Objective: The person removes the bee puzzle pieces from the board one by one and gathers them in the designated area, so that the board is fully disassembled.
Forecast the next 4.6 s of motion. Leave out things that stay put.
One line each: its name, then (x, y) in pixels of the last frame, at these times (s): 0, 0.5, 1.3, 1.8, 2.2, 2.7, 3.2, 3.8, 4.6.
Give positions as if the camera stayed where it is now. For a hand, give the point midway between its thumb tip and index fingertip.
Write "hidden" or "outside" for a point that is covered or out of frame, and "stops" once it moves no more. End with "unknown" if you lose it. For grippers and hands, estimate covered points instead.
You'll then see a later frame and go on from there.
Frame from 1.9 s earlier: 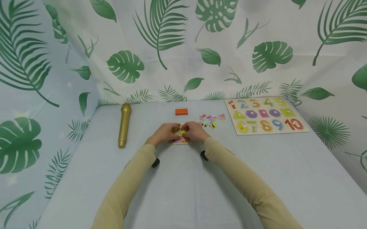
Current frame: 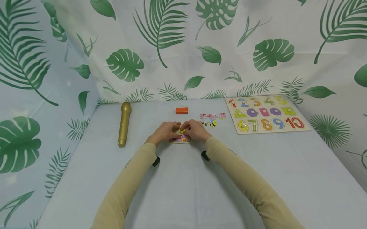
yellow bee puzzle piece: (183, 131) (183, 131) (183, 132) (183, 132) (184, 132) (184, 130) (210, 123) (221, 124) (222, 124)
left hand: (188, 132) (190, 131) (189, 131) (189, 131) (189, 131) (189, 131) (189, 133) (182, 133) (179, 135)
right hand: (189, 132) (189, 132) (190, 132) (191, 131) (190, 131) (191, 129) (215, 121) (228, 122) (228, 123)

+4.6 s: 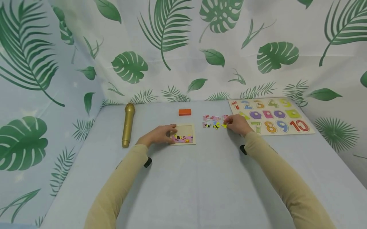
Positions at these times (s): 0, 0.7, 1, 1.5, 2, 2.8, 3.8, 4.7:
pink corner puzzle piece: (174, 139) (174, 139) (174, 139) (174, 139) (174, 138) (173, 136) (175, 136) (199, 126)
right hand: (231, 125) (220, 123) (200, 127) (182, 133) (181, 138) (179, 137) (181, 136) (202, 126)

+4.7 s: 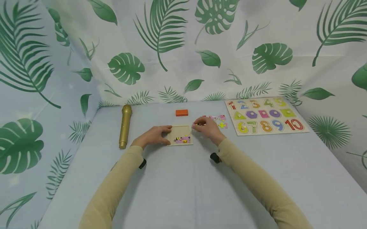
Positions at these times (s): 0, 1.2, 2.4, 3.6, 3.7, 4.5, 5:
pink corner puzzle piece: (196, 127) (203, 133) hidden (204, 134) stops
right hand: (199, 126) (210, 132) (200, 129) (184, 139) stops

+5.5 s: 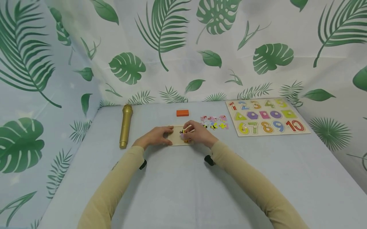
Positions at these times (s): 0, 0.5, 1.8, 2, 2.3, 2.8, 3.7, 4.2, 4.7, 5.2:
pink puzzle piece with bee stripes: (184, 133) (208, 130) (213, 132) stops
pink puzzle piece with orange flower: (187, 141) (187, 141) (187, 141) (187, 141) (187, 141) (187, 140) (186, 140) (187, 138) (207, 131) hidden
right hand: (190, 132) (214, 130) (220, 133) (219, 131) (211, 129) (193, 135) (191, 140) (192, 138) (214, 129) unknown

